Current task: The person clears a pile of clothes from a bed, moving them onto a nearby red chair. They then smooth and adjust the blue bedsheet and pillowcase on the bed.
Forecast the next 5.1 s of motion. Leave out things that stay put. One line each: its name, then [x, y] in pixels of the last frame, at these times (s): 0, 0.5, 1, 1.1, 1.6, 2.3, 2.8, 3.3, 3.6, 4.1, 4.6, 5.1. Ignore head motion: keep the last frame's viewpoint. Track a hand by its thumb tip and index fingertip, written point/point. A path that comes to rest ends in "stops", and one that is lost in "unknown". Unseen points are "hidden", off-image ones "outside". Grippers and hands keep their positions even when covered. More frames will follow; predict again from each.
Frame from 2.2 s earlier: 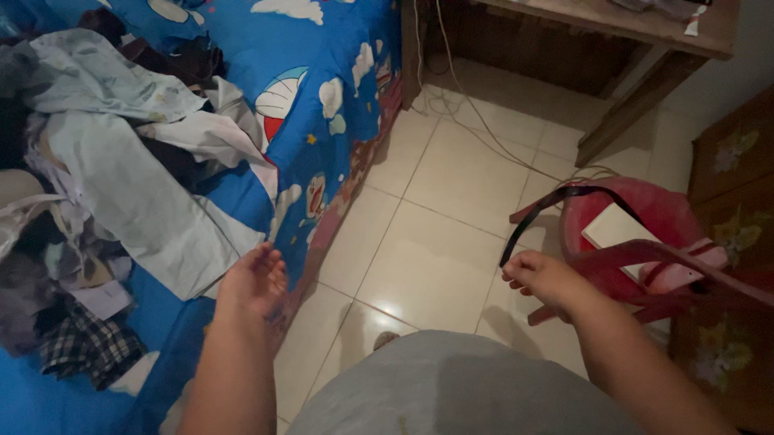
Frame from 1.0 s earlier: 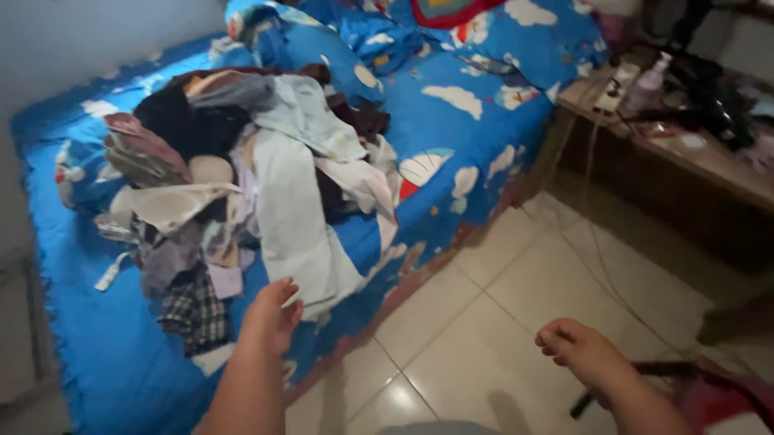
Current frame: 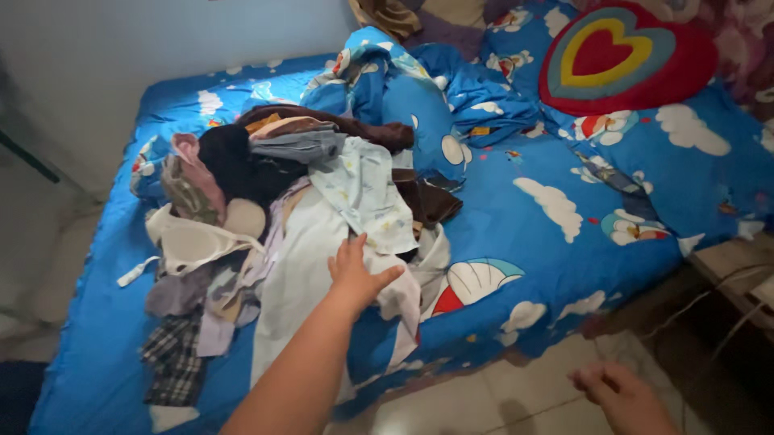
left hand: [404, 271]/[364, 231] [392, 205]/[367, 164] [363, 194]/[347, 159] [366, 193]/[348, 159] [366, 192]/[350, 160] [481, 235]/[478, 195] [600, 354]/[602, 311] outside/[686, 416] [601, 418]/[621, 388] outside/[659, 427] outside outside
right hand: [586, 369]/[580, 377] [541, 296]/[545, 307] [521, 271]/[527, 282] [531, 277]/[535, 288] [547, 322]/[548, 327] outside outside outside outside outside outside unknown

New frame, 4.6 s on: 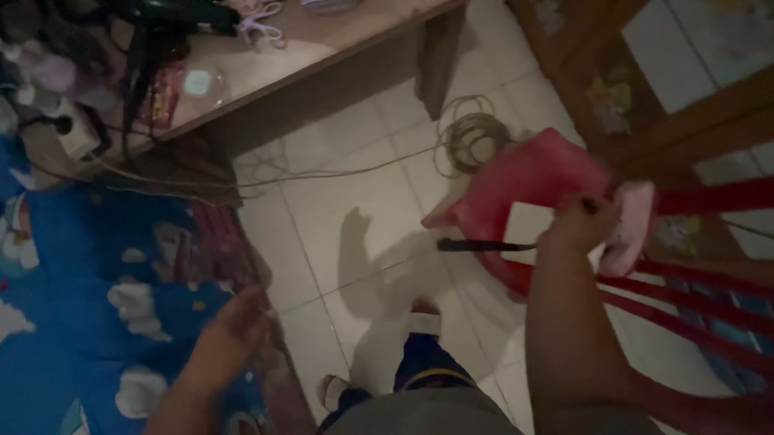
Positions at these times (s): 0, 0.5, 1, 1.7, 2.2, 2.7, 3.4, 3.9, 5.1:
black belt: [514, 247] [560, 276] [571, 271] [522, 210] [475, 188] [417, 182] [359, 181] [319, 191] [117, 229]
pink pouch: [629, 227] [629, 227] [629, 227] [629, 227] [589, 201] [590, 219] [534, 223] [541, 199] outside
white book: [532, 230] [532, 230] [532, 230] [532, 230] [532, 230] [532, 230] [532, 230] [515, 211] outside
left hand: [268, 319]/[260, 291] [304, 286]/[301, 256] [258, 252]/[264, 224] [481, 174]/[485, 190] [485, 180]/[484, 189] [435, 171]/[434, 186] [379, 168]/[385, 183] [321, 178]/[330, 190] [39, 236]/[65, 245]
right hand: [582, 198]/[592, 185] [698, 219]/[710, 218] [673, 242]/[700, 243] [513, 210]/[554, 201] [581, 194]/[588, 191] [601, 214]/[606, 216] [527, 239]/[524, 240] [514, 228]/[513, 228] outside

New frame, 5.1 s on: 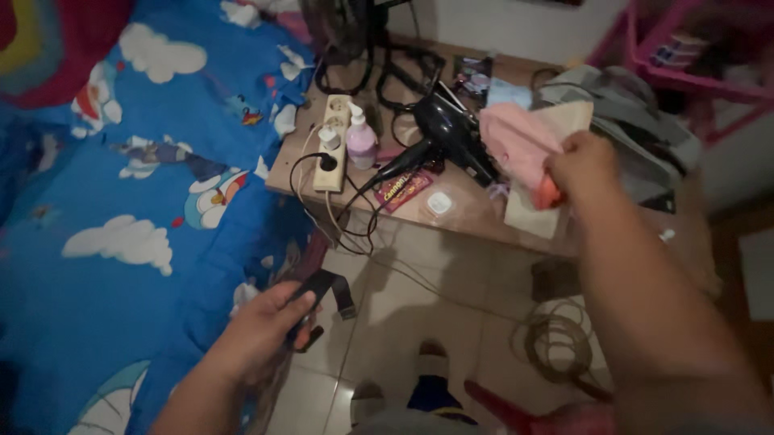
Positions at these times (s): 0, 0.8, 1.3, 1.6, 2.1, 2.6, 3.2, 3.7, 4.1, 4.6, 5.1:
black belt: [319, 286] [333, 273] [338, 201] [314, 199] [554, 42] [547, 15] [491, 55] [491, 55] hidden hidden hidden
pink pouch: [520, 147] [469, 109] [477, 126] [477, 126] [477, 126] [477, 126] [477, 126] [477, 126] [477, 126] hidden hidden
white book: [550, 163] [493, 93] [503, 122] [503, 122] [503, 122] [503, 122] [503, 122] [503, 122] [503, 122] hidden hidden
red plastic chair: [568, 421] [568, 421] [568, 421] [568, 421] [568, 421] [568, 421] [568, 421] [568, 421] outside outside outside
left hand: [312, 297]/[316, 310] [345, 269]/[348, 273] [273, 175]/[303, 199] [182, 156]/[210, 160] [267, 223]/[283, 216] [263, 249]/[278, 244] [319, 225]/[326, 226] [413, 277]/[417, 285] [515, 413]/[515, 429] outside outside
right hand: [547, 165]/[564, 151] [450, 128]/[474, 81] [378, 335]/[355, 280] [399, 293]/[395, 254] [620, 21]/outside [560, 10]/outside [677, 245]/[671, 244] outside outside outside unknown

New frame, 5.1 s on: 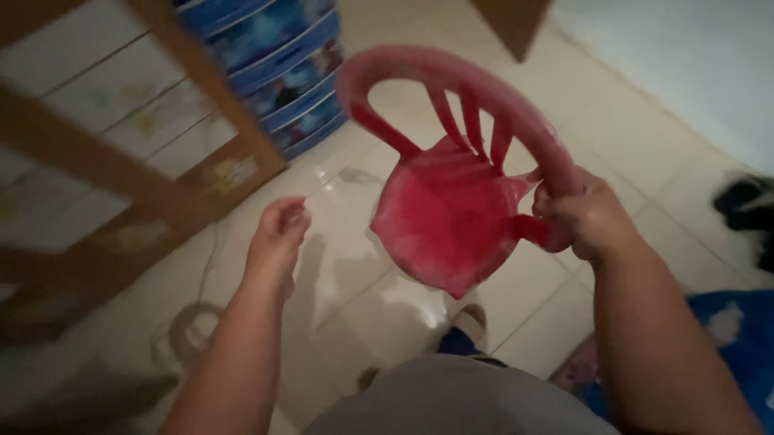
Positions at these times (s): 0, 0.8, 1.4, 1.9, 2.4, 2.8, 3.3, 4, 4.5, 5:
red plastic chair: [457, 187] [482, 179] [605, 133] [653, 98] [637, 85] [617, 91] stops
left hand: [309, 216]/[304, 202] [441, 65]/[429, 63] outside outside outside [715, 27]/[706, 3] [753, 121]/[745, 127] outside outside outside
right hand: [545, 209]/[535, 181] [600, 145]/[610, 142] outside outside outside outside outside outside outside outside

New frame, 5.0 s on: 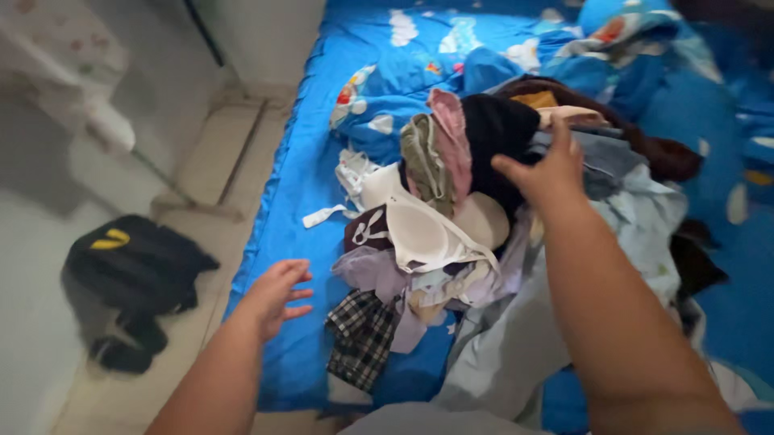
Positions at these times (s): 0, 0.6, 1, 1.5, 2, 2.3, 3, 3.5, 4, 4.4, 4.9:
bundle of black, purple and pink clothes: [450, 181] [406, 237] [400, 238] [259, 237] outside outside outside stops
bundle of blue-gray, brown and orange clothes: [568, 109] [568, 109] [568, 109] [568, 109] [568, 109] [568, 109] [568, 109] [568, 109] [568, 109] [568, 109] [492, 143]
left hand: [304, 265]/[307, 267] [396, 233]/[391, 243] [393, 253]/[357, 225] [222, 264]/[199, 252] outside outside outside [112, 424]/[116, 424] [252, 317]/[256, 318] [235, 339]/[237, 339] [276, 313]/[276, 312]
right hand: [496, 163]/[559, 112] [419, 281]/[409, 245] [410, 304]/[398, 275] [448, 214]/[453, 199] [334, 274]/[336, 262] [224, 329]/[230, 321] [234, 359]/[241, 341] [348, 339]/[351, 325] [550, 182]/[581, 157] [515, 121]/[541, 64] [522, 147]/[545, 134]

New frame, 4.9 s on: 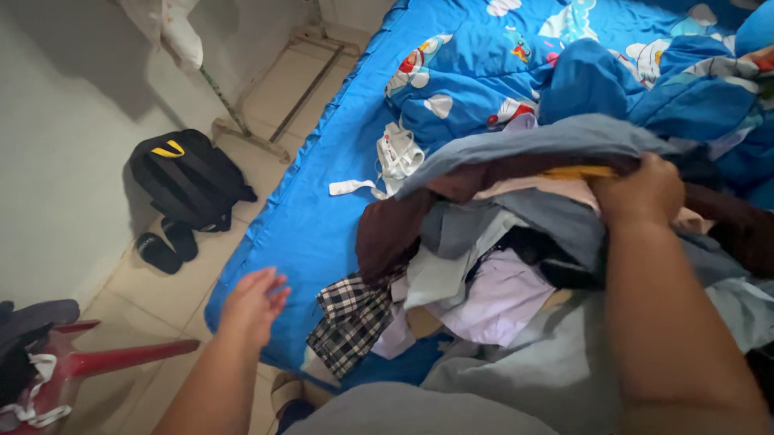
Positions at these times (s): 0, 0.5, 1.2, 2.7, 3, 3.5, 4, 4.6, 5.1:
bundle of blue-gray, brown and orange clothes: [550, 167] [465, 166] outside hidden hidden outside outside outside hidden
bundle of gray and pale blue clothes: [520, 230] [520, 230] [520, 230] [520, 230] [520, 230] [523, 193] [377, 223] outside outside
left hand: [272, 273]/[274, 271] [431, 257]/[368, 130] outside [281, 270]/[285, 252] [319, 294]/[325, 274] [324, 280]/[315, 244] [352, 247]/[292, 173] outside outside
right hand: [593, 176]/[629, 168] [506, 155]/[554, 135] outside [559, 304]/[637, 292] [550, 267]/[627, 187] [563, 188]/[568, 178] [355, 244]/[344, 216] outside outside

